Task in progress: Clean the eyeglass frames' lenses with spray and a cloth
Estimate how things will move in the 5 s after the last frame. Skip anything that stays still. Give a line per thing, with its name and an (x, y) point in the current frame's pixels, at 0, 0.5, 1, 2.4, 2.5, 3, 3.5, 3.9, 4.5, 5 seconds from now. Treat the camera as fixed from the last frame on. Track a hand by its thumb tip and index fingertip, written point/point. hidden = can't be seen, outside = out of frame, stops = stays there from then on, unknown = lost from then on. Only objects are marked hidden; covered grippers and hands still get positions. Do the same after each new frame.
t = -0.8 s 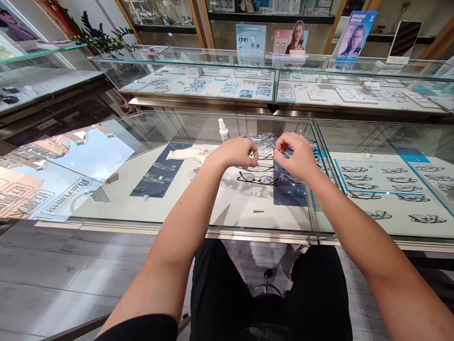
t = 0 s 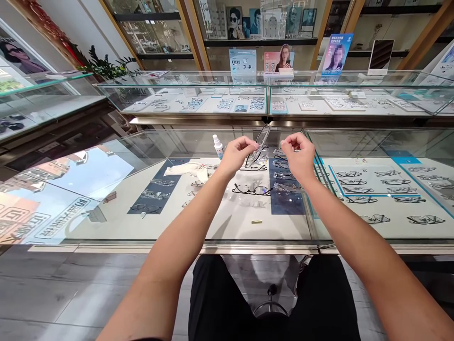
thin metal half-rim eyeglasses: (260, 146) (264, 142) (265, 142) (269, 136) (270, 136) (270, 142) (272, 144) (280, 139) (275, 141) (262, 145)
small white spray bottle: (219, 147) (219, 147) (219, 147) (219, 147) (219, 147) (219, 147) (219, 147) (219, 147) (233, 142) (248, 149)
left hand: (261, 145)/(255, 149) (266, 146)/(259, 149) (269, 149)/(261, 146) (263, 143)/(259, 138) (264, 144)/(259, 140) (274, 157)/(259, 142) (276, 159)/(263, 144) (225, 141)/(205, 131) (228, 121)/(239, 141) (253, 136)/(252, 155)
right hand: (282, 140)/(286, 147) (270, 151)/(272, 155) (272, 147)/(274, 152) (286, 152)/(286, 133) (284, 151)/(284, 133) (267, 147)/(264, 151) (268, 147)/(265, 153) (279, 140)/(275, 146) (274, 141)/(271, 148) (263, 153)/(262, 161)

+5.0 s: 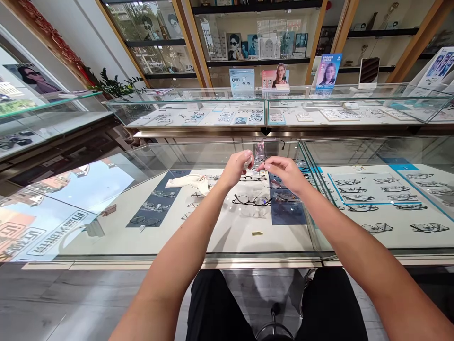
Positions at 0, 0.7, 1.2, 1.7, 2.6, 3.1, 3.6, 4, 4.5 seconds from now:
thin metal half-rim eyeglasses: (261, 157) (260, 158) (273, 152) (273, 153) (276, 152) (274, 154) (274, 153) (275, 153) (278, 147)
small white spray bottle: (248, 161) (249, 161) (253, 169) (242, 154) (217, 158) stops
cream cleaning cloth: (190, 182) (190, 182) (190, 182) (190, 182) (190, 182) (200, 187) (191, 185) (216, 188) (265, 194)
left hand: (252, 149)/(251, 166) (254, 152)/(251, 165) (265, 163)/(255, 173) (249, 153)/(246, 159) (208, 147)/(196, 141) (201, 177)/(209, 171) (191, 163)/(190, 166) (213, 146)/(203, 152) (268, 156)/(257, 161)
right hand: (262, 164)/(261, 172) (261, 168)/(261, 174) (273, 154)/(268, 158) (274, 152)/(270, 157) (278, 151)/(274, 155) (276, 153)/(273, 156) (276, 154)/(273, 157) (276, 154)/(273, 156) (280, 149)/(274, 152)

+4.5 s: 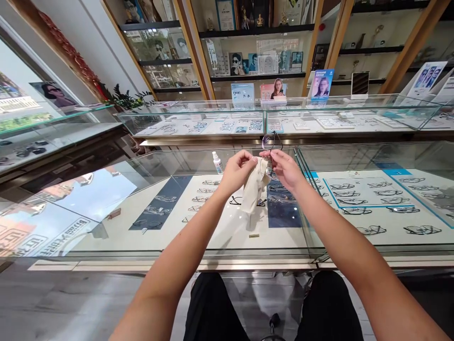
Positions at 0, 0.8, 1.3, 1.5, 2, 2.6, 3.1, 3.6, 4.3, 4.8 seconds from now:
thin metal half-rim eyeglasses: (269, 152) (252, 166) (265, 155) (266, 154) (264, 153) (259, 156) (255, 156) (262, 154) (262, 158) (256, 171)
cream cleaning cloth: (254, 189) (244, 188) (249, 186) (253, 186) (257, 187) (261, 183) (261, 188) (259, 185) (253, 177) (247, 172)
left hand: (260, 159)/(252, 164) (249, 158)/(247, 160) (251, 160)/(251, 163) (254, 162)/(256, 165) (264, 170)/(255, 162) (269, 173)/(266, 174) (255, 164)/(259, 174) (265, 170)/(268, 162) (245, 157)/(256, 166) (244, 154)/(249, 164)
right hand: (270, 153)/(266, 156) (254, 169)/(253, 175) (264, 157)/(262, 160) (267, 155)/(264, 157) (265, 156)/(262, 160) (261, 158)/(259, 162) (257, 162)/(255, 169) (262, 158)/(260, 161) (264, 158)/(262, 164) (256, 171)/(255, 176)

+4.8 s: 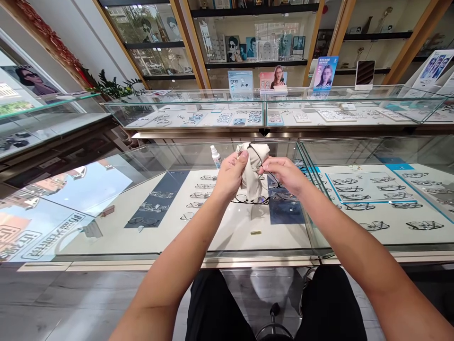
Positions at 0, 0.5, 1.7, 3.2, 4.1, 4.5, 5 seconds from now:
thin metal half-rim eyeglasses: (261, 168) (260, 173) (258, 169) (259, 163) (245, 117) (257, 67) (251, 65)
cream cleaning cloth: (253, 170) (251, 177) (235, 173) (188, 179) (188, 179) hidden hidden
left hand: (249, 149)/(253, 160) (262, 158)/(255, 163) (226, 137)/(231, 153) (263, 169)/(255, 145) (238, 125)/(203, 101) (252, 78)/(200, 38) (244, 79)/(202, 54)
right hand: (261, 167)/(260, 173) (258, 172)/(256, 177) (262, 169)/(259, 174) (270, 165)/(269, 173) (269, 146)/(280, 98) (275, 101)/(305, 36) (276, 87)/(294, 49)

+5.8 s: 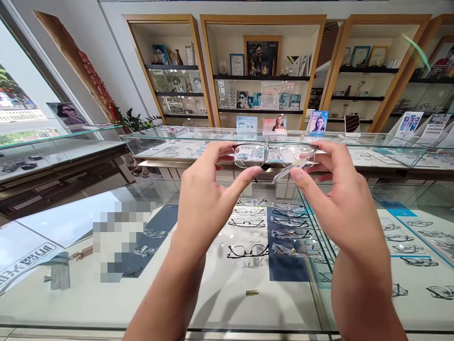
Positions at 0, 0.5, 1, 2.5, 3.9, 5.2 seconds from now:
thin metal half-rim eyeglasses: (274, 155) (272, 156) (266, 155) (263, 148) (268, 155) (277, 148)
left hand: (262, 171)/(241, 147) (260, 169)/(233, 146) (257, 165)/(236, 147) (255, 158)/(226, 133) (271, 164)/(229, 136) (265, 155)/(284, 185)
right hand: (295, 175)/(306, 143) (294, 171)/(306, 148) (293, 170)/(298, 149) (298, 163)/(300, 130) (320, 145)/(304, 144) (279, 173)/(274, 169)

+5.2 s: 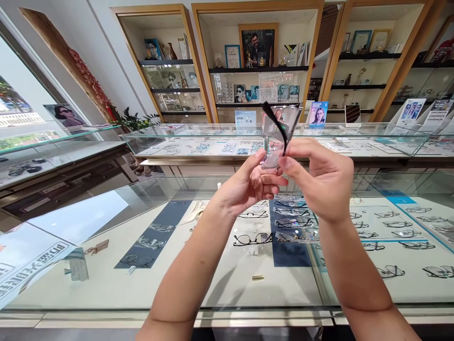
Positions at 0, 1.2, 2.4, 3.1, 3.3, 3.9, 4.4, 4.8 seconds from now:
thin metal half-rim eyeglasses: (277, 137) (252, 210) hidden hidden hidden hidden hidden hidden
dark thin-rimmed eyeglasses: (253, 214) (253, 214) (259, 199) (261, 199) (261, 197) (266, 196) (268, 192) (266, 191)
left hand: (265, 144)/(284, 174) (251, 210)/(251, 212) (259, 199)/(255, 200) (261, 205)/(258, 198) (261, 203)/(257, 196) (264, 206)/(261, 199) (260, 200)/(256, 194) (260, 199)/(254, 193)
right hand: (279, 160)/(274, 157) (256, 225)/(256, 229) (259, 204)/(261, 206) (263, 202)/(265, 204) (262, 204)/(265, 208) (285, 186)/(296, 179) (280, 200)/(282, 185) (276, 203)/(273, 189)

